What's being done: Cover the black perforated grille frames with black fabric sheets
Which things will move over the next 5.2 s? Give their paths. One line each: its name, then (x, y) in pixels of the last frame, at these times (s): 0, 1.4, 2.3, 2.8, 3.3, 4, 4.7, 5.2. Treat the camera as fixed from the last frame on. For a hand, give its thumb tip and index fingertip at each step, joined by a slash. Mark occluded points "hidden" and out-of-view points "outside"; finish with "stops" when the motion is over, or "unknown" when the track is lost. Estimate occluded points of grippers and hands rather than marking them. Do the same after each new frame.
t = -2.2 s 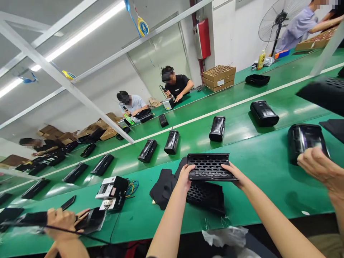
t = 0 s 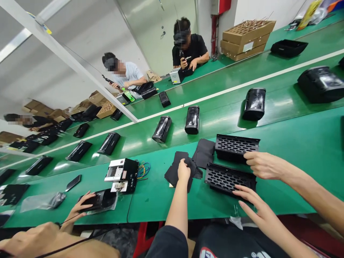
black fabric sheet: (180, 171) (210, 184) (258, 245) (261, 246) (197, 171) (180, 174) (219, 185) (228, 212)
left hand: (186, 168)/(185, 160) (199, 173)/(200, 170) (181, 245)/(203, 215) (186, 247)/(208, 205) (185, 191)/(179, 167) (200, 161)/(194, 159) (196, 168)/(193, 164) (184, 207)/(184, 186)
right hand: (241, 204)/(233, 195) (247, 179)/(217, 179) outside outside/(313, 245) (254, 201)/(238, 181) (258, 193)/(248, 184) (241, 168)/(217, 172) (265, 201)/(238, 184)

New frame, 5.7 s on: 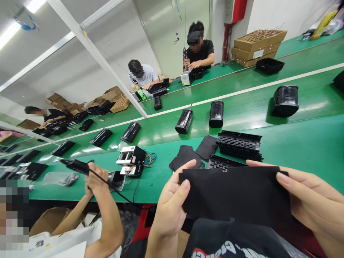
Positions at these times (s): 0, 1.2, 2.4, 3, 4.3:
black fabric sheet: (236, 195) (212, 186) (258, 171) (227, 169) (229, 180)
black fabric sheet: hidden hidden (186, 167) (185, 161) (185, 161)
left hand: (189, 181)/(192, 162) (217, 190)/(212, 174) (184, 166)/(179, 159) (213, 169)/(214, 168) (207, 167)/(211, 171)
right hand: (269, 176)/(247, 162) (222, 196)/(216, 196) (266, 162)/(260, 158) (253, 161)/(244, 159) (255, 176)/(249, 174)

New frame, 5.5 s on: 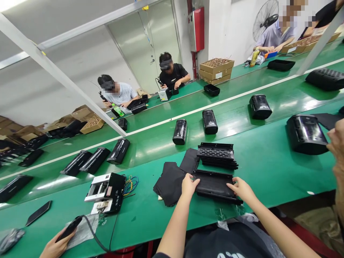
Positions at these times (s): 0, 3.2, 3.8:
black perforated grille frame: (213, 186) (194, 242) hidden
black fabric sheet: (213, 186) hidden (211, 222)
left hand: (198, 182)/(194, 179) (167, 197)/(167, 174) (180, 199)/(179, 177)
right hand: (228, 183)/(230, 183) (232, 160)/(227, 140) (240, 164)/(228, 144)

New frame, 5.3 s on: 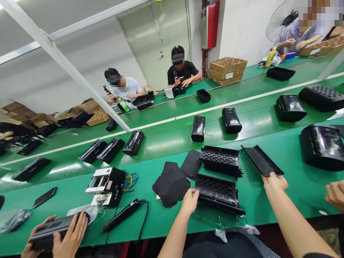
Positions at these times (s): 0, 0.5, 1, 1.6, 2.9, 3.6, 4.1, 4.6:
black fabric sheet: (171, 184) (171, 184) (173, 185) (169, 185) (220, 214) (201, 197) (206, 195) (237, 193)
left hand: (198, 191)/(198, 192) (186, 173)/(185, 170) (77, 213)/(94, 210) (117, 216)/(122, 222) (173, 220)/(177, 197) (194, 202)/(198, 194) (195, 200)/(196, 191) unknown

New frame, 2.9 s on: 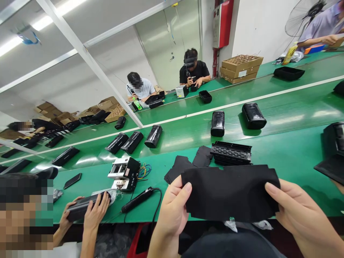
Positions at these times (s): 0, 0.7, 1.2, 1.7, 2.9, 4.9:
black perforated grille frame: (229, 179) (229, 179) (229, 179) (229, 179) (229, 179) (278, 170)
black fabric sheet: (230, 193) (212, 182) (216, 182) (247, 185) (232, 195) hidden
left hand: (191, 185)/(193, 170) (207, 179)/(210, 176) (207, 181)/(208, 176) unknown
right hand: (261, 185)/(246, 177) (219, 182)/(218, 188) (231, 175)/(230, 180) (260, 173)/(257, 173) (250, 183)/(240, 175) (259, 175)/(264, 173)

